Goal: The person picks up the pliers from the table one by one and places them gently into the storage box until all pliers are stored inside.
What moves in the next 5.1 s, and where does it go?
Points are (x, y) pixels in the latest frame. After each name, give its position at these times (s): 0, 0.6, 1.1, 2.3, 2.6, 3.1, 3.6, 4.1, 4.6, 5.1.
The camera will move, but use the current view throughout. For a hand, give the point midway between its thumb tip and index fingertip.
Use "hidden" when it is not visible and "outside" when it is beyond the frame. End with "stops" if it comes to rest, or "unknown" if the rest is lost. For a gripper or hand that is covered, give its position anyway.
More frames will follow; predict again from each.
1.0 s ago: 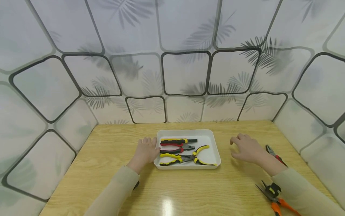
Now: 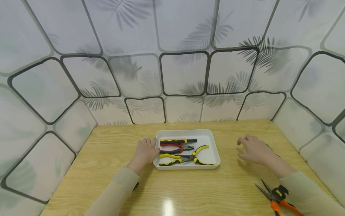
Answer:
red and black combination pliers: (278, 156) (278, 156) (278, 156) (278, 156) (278, 156) (278, 156) (278, 156) (278, 156) (278, 156) (271, 159)
right hand: (238, 150) (243, 150) (249, 150) (264, 152) (267, 152) (272, 154) (273, 156) (272, 159) stops

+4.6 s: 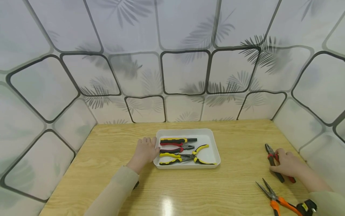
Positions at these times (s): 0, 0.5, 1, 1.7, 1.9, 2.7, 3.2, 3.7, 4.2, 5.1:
red and black combination pliers: (275, 159) (275, 160) (276, 158) (275, 156) (275, 155) (275, 148) (272, 147) (268, 145) (261, 141) (255, 142)
right hand: (273, 160) (272, 161) (273, 159) (274, 157) (275, 156) (276, 153) (273, 151) (267, 149) (262, 148) (252, 148)

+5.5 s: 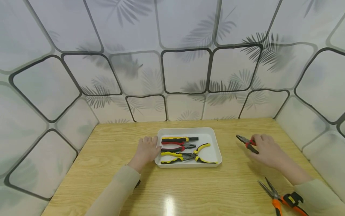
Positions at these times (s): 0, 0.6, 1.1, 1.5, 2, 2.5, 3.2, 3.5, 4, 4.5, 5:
red and black combination pliers: (251, 145) (245, 145) (241, 146) (237, 146) (233, 145) (229, 146) (223, 147) (220, 148) (216, 149) (211, 150) (207, 150)
right hand: (249, 147) (244, 147) (240, 148) (236, 148) (232, 147) (229, 147) (222, 148) (219, 149) (216, 150) (212, 151) (207, 151)

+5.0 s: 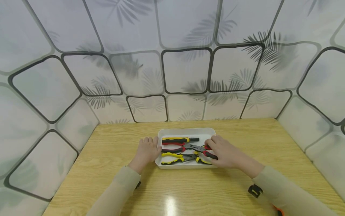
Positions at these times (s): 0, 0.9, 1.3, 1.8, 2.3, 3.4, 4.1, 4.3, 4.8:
red and black combination pliers: (208, 151) (203, 150) (201, 150) (198, 151) stops
right hand: (208, 152) (203, 149) (199, 150) (198, 151) (197, 151) (197, 148) (199, 148) stops

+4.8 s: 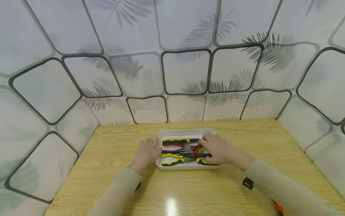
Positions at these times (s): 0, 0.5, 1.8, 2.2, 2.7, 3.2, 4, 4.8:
right hand: (202, 150) (206, 151) (214, 152) (215, 151) (218, 151) (221, 151) (227, 149) (232, 151)

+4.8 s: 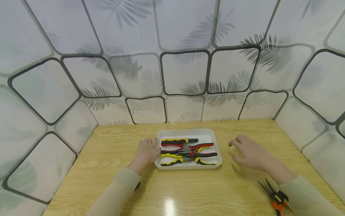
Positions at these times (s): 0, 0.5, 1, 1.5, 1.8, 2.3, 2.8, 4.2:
right hand: (230, 151) (232, 154) (236, 157) (241, 160) (243, 162) (249, 166) (252, 168) (264, 179)

